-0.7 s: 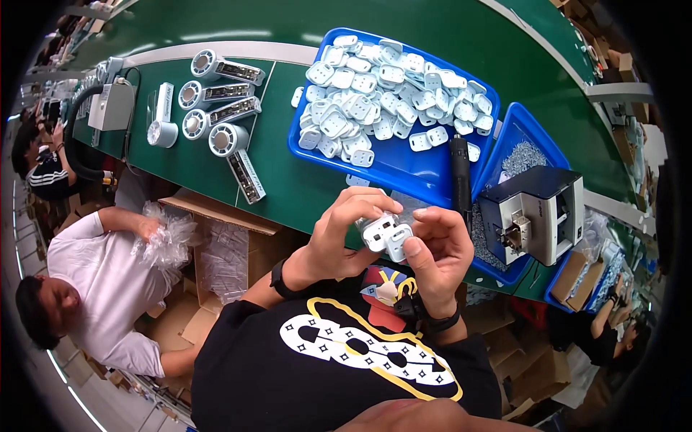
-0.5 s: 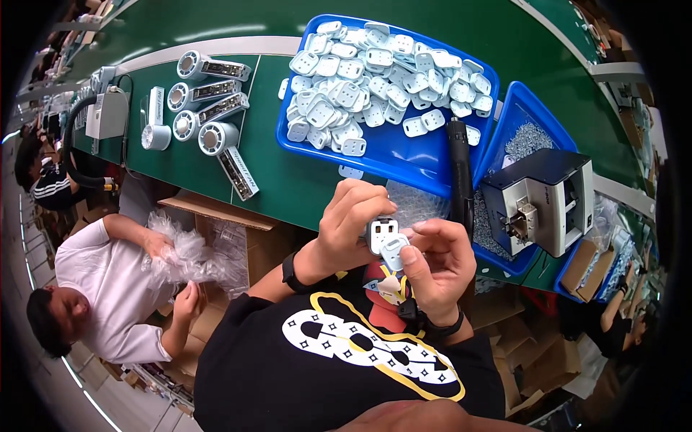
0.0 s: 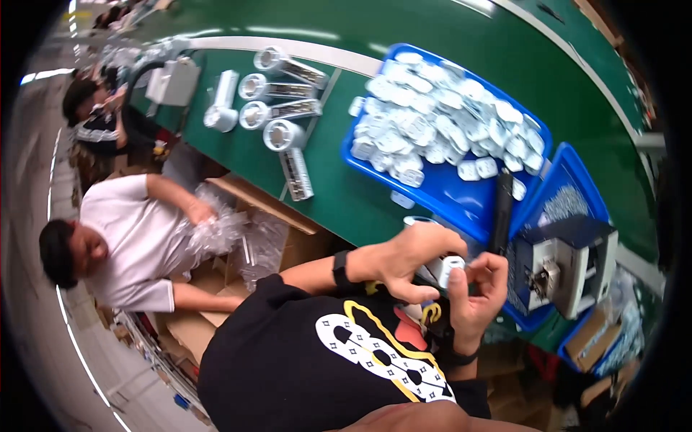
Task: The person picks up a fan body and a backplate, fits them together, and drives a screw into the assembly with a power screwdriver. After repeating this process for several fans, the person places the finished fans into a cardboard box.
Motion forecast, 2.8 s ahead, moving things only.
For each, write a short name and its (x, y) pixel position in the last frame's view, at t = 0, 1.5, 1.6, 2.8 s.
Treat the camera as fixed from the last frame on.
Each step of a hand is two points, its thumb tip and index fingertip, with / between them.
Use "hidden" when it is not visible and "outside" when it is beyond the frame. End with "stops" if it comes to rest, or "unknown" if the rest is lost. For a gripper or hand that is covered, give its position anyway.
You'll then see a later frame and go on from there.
light blue fan body: (430, 251) (461, 267) stops
light blue backplate: (452, 271) (459, 285) stops
black power screwdriver: (502, 211) (565, 359) (570, 360) (580, 380)
left hand: (441, 294)/(457, 258) (453, 305)/(468, 273) (453, 307)/(471, 274) (448, 312)/(476, 274)
right hand: (453, 270)/(472, 265) (516, 403)/(561, 356) (521, 413)/(572, 362) outside/(594, 405)

